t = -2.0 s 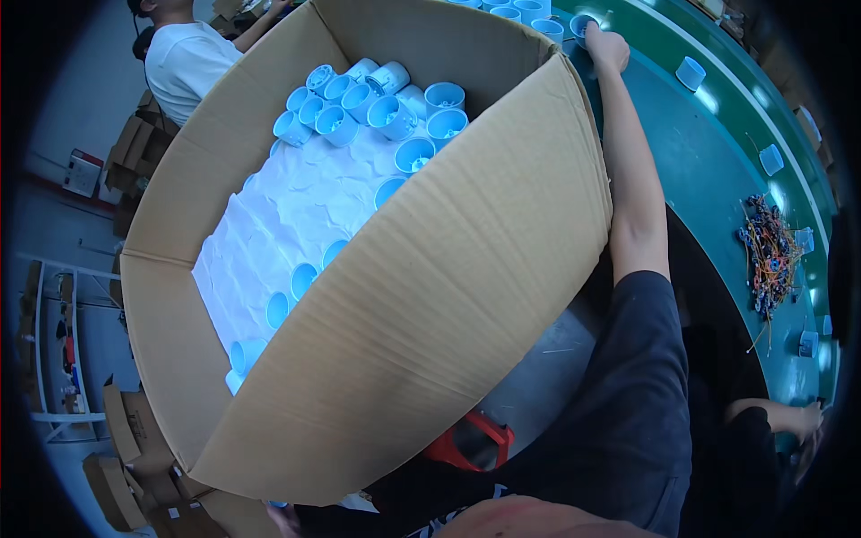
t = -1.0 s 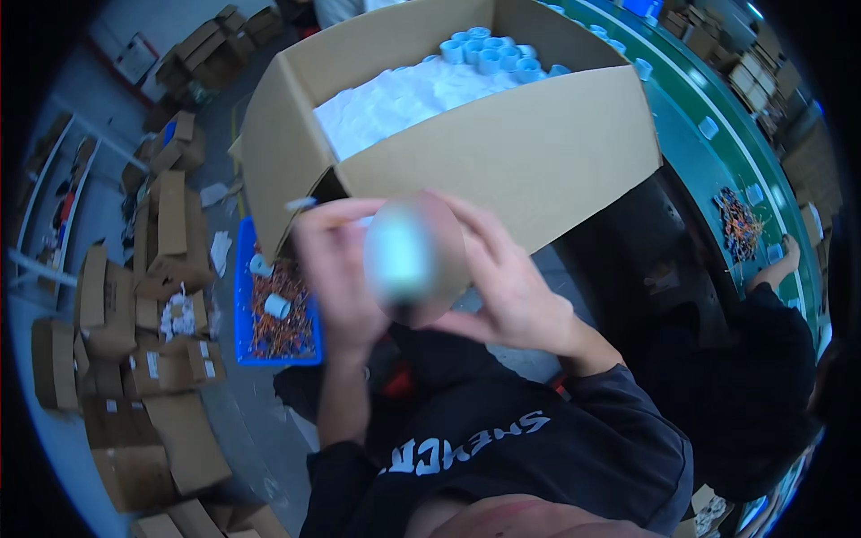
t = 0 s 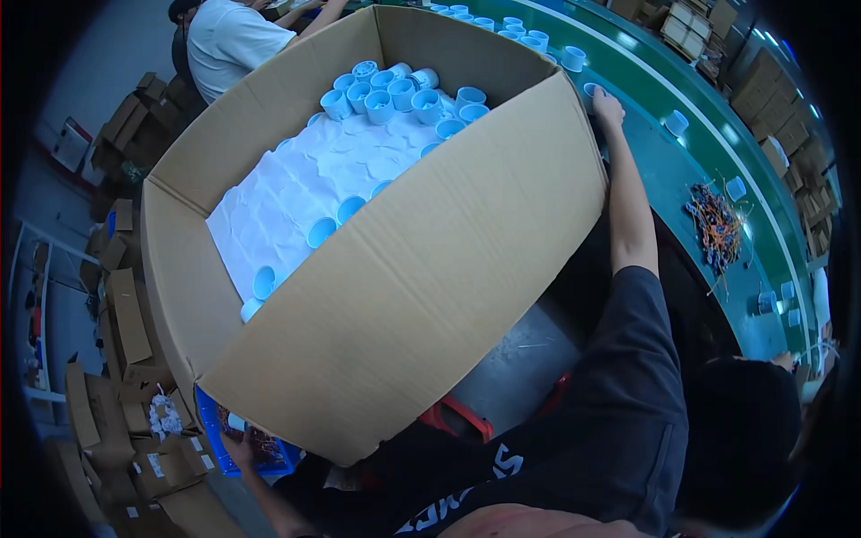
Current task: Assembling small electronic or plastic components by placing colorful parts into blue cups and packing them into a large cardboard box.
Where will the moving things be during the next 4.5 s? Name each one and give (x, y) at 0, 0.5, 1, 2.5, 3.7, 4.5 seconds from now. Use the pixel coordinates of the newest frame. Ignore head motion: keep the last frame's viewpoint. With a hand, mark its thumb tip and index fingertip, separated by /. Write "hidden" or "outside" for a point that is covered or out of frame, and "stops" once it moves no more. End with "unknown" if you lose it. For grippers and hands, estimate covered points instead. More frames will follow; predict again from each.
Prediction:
light blue plastic cup: (592, 94) hidden hidden (574, 69) stops
light blue plastic cup: (235, 424) (216, 420) (255, 497) (613, 113) hidden (571, 64)
light blue plastic cup: (206, 385) (206, 385) (206, 385) (182, 415) (313, 417) (584, 84)
left hand: (246, 428)/(227, 424) (229, 423)/(211, 413) (262, 482)/(236, 497) (191, 407)/(181, 410) (331, 440)/(300, 450) (269, 501)/(257, 497)
right hand: (593, 82)/(601, 94) (655, 113)/(646, 107) (272, 525)/(226, 458) (606, 110)/(629, 104) (330, 443)/(301, 364) (556, 95)/(602, 74)

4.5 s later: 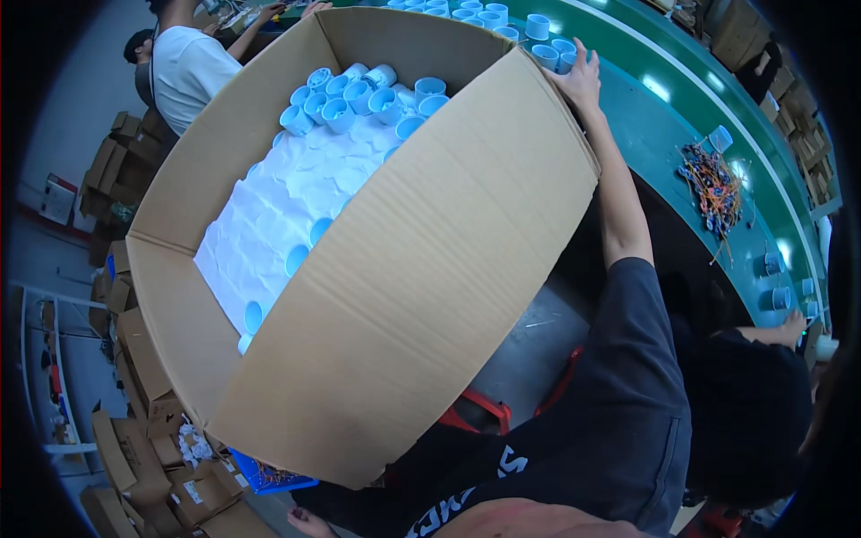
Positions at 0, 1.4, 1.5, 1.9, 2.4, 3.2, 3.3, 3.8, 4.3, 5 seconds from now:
light blue plastic cup: (564, 54) (524, 34) (524, 34) hidden hidden hidden hidden hidden hidden hidden
light blue plastic cup: hidden hidden hidden hidden hidden hidden hidden (409, 94) (328, 39) (204, 419)
light blue plastic cup: hidden hidden hidden hidden hidden hidden hidden (439, 105) (357, 53) (221, 447)
left hand: (303, 509)/(292, 506) (320, 505)/(300, 513) (318, 503)/(299, 510) (323, 492)/(308, 497) (298, 511)/(277, 512) (270, 445)/(266, 439) (270, 447)/(267, 442) (272, 447)/(268, 440) (269, 440)/(267, 435) (266, 450)/(267, 450)
right hand: (535, 69)/(582, 41) (517, 41)/(550, 15) (541, 32)/(559, 27) (593, 68)/(588, 64) (568, 94)/(594, 53) (430, 99)/(398, 76) (422, 118)/(393, 87) (426, 104)/(404, 93) (339, 26)/(326, 20) (216, 414)/(203, 417)

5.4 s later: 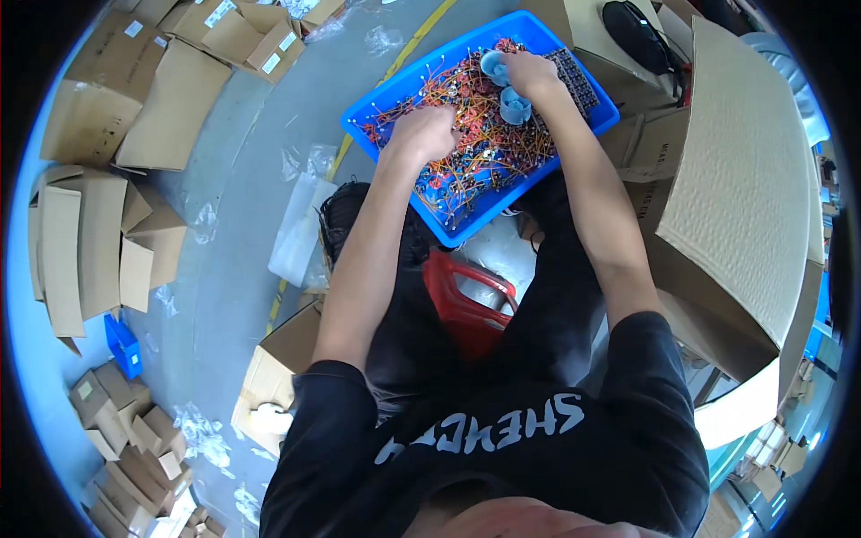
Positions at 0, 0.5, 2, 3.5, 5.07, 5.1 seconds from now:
light blue plastic cup: (495, 66) (508, 74) (354, 20) (385, 17) (423, 24) (420, 25)
small circuit board with orange wire: hidden hidden (483, 0) (437, 41) (455, 27) (452, 29)
left hand: (459, 133)/(444, 124) (490, 100)/(485, 93) (317, 19)/outside (322, 11)/outside (398, 1)/outside (396, 4)/outside
right hand: (514, 72)/(508, 65) (521, 81)/(524, 73) outside (427, 45)/(433, 39) (448, 32)/(456, 21) (447, 33)/(455, 21)

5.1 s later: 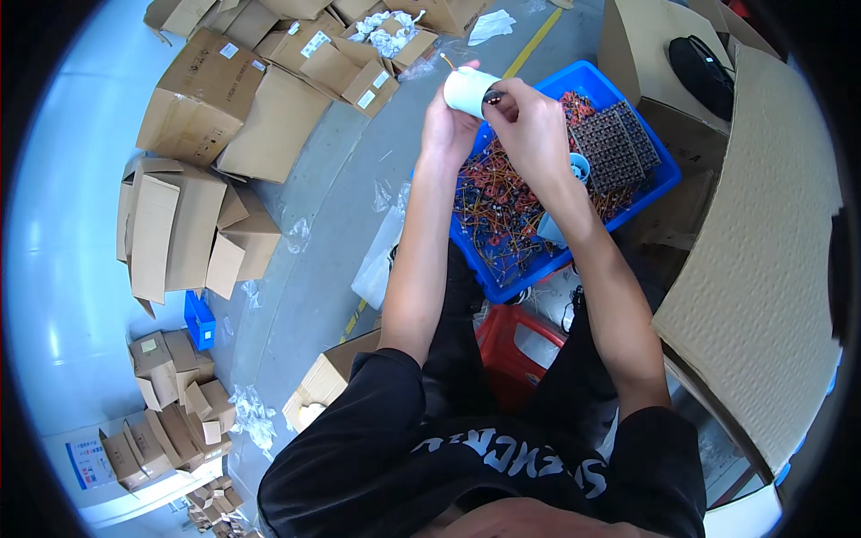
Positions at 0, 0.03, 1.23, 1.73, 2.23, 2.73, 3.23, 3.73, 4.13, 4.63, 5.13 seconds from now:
light blue plastic cup: (470, 91) (469, 92) (472, 96) (476, 97) (469, 99) (476, 103) (478, 108) (480, 109) (516, 90) (516, 105) (515, 108)
left hand: (443, 71)/(477, 61) (443, 73)/(473, 63) (458, 84)/(476, 80) (457, 76)/(487, 66) (456, 86)/(481, 73) (465, 91)/(492, 79) (463, 96)/(490, 83) (461, 83)/(495, 83) (520, 93)/(504, 70) (496, 85)/(498, 81) (481, 79)/(490, 84)
right hand: (486, 103)/(494, 90) (485, 104)/(493, 90) (491, 108)/(499, 97) (489, 109)/(502, 103) (488, 114)/(498, 104) (487, 114)/(493, 104) (488, 119)/(495, 109) (483, 107)/(499, 80) (513, 98)/(528, 71) (512, 105)/(527, 72) (509, 114)/(520, 83)

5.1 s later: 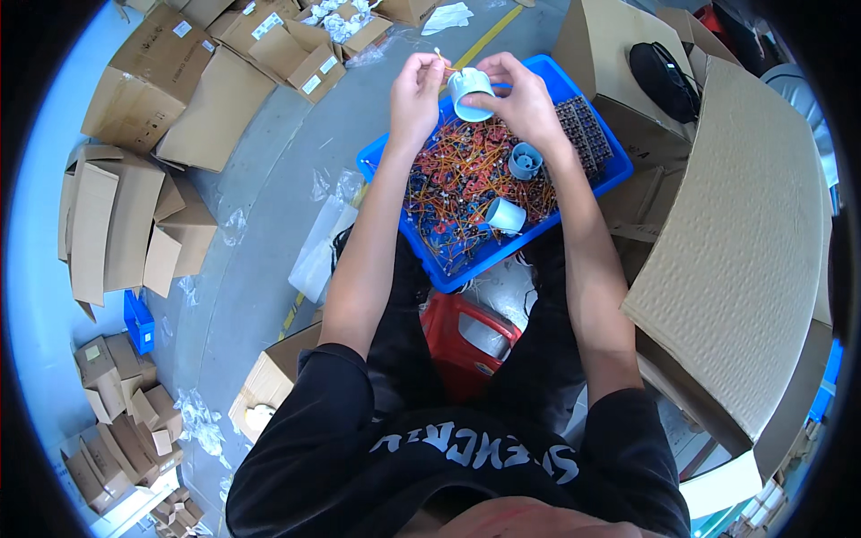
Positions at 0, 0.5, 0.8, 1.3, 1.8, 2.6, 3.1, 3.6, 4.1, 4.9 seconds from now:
light blue plastic cup: (471, 94) (533, 102) (553, 123) (504, 132) stops
light blue plastic cup: (525, 160) (525, 160) (525, 160) (523, 165) (513, 145) (393, 76) (417, 73) (474, 108) (447, 73) (428, 76)
small circuit board with orange wire: hidden hidden hidden hidden hidden hidden (548, 138) (541, 115) (528, 73) (481, 87)
left hand: (441, 62)/(450, 68) (509, 107)/(507, 106) (501, 151)/(494, 148) (488, 173)/(478, 159) (504, 134)/(499, 129) (382, 58)/(405, 47) (406, 53)/(428, 43) (464, 74)/(477, 80) (427, 59)/(461, 58) (428, 54)/(461, 53)
right hand: (467, 99)/(481, 69) (523, 101)/(542, 80) (545, 120)/(555, 99) (516, 138)/(524, 117) (513, 139)/(528, 132) (515, 153)/(513, 146) (541, 124)/(546, 135) (545, 101)/(541, 115) (547, 77)/(519, 59) (483, 72)/(472, 59)

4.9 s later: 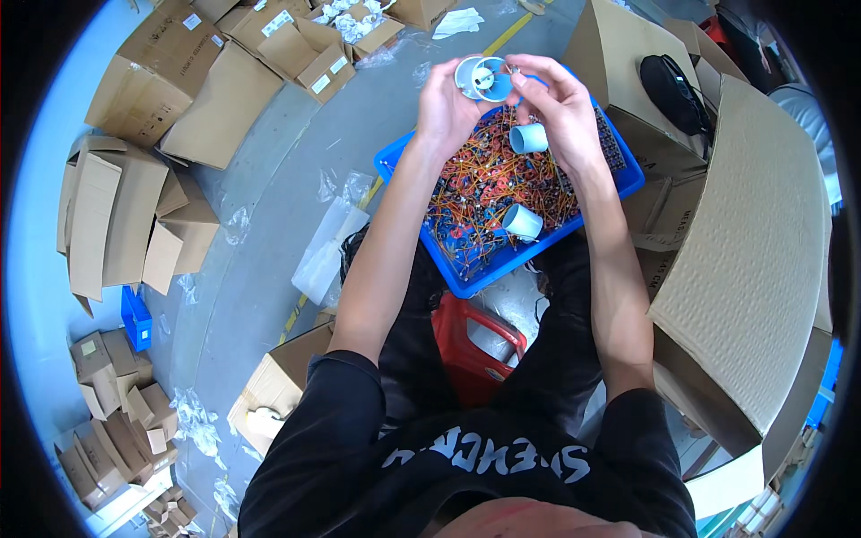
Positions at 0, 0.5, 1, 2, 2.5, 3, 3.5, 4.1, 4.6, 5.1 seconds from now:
light blue plastic cup: (483, 79) (479, 78) (479, 93) (480, 100) (480, 104) (478, 101) (516, 94) (521, 106) (499, 103) (521, 99)
small circuit board with orange wire: (513, 94) (499, 79) (496, 96) (492, 106) (492, 104) (479, 101) hidden hidden hidden hidden
left hand: (458, 58)/(490, 59) (454, 54)/(505, 57) (471, 71)/(509, 74) unknown
right hand: (516, 80)/(505, 66) (500, 89)/(505, 75) (498, 106)/(502, 96) (504, 116)/(507, 107) (502, 112)/(506, 100) (501, 113)/(509, 96) (512, 101)/(531, 78) (515, 110)/(530, 81) (496, 109)/(512, 79) (511, 101)/(535, 86)

